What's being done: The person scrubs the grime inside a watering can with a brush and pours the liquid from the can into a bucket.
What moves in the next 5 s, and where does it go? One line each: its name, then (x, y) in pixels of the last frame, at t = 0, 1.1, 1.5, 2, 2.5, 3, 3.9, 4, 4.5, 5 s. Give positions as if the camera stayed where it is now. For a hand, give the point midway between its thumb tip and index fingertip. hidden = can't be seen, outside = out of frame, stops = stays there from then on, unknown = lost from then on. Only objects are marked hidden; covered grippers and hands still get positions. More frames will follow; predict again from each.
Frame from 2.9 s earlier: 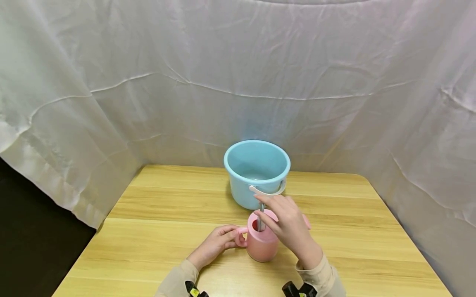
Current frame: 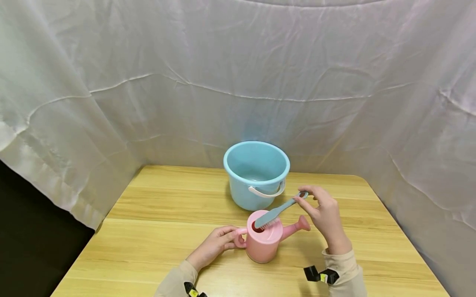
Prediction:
grey-blue scrub brush: (280, 210) (285, 205) (288, 205) (306, 198) (321, 199) (327, 207) (329, 212) stops
right hand: (297, 194) (307, 195) (312, 194) (330, 192) (347, 198) (350, 206) (350, 215) (351, 216) (352, 218) (352, 220)

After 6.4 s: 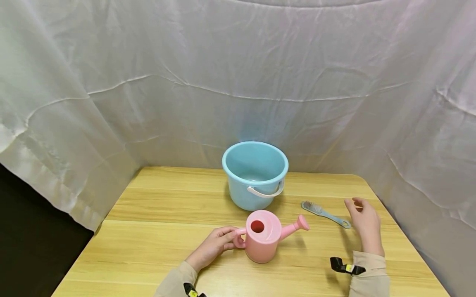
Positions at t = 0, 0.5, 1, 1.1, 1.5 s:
right hand: (352, 198) (343, 183) (312, 175) (308, 172) (297, 163)

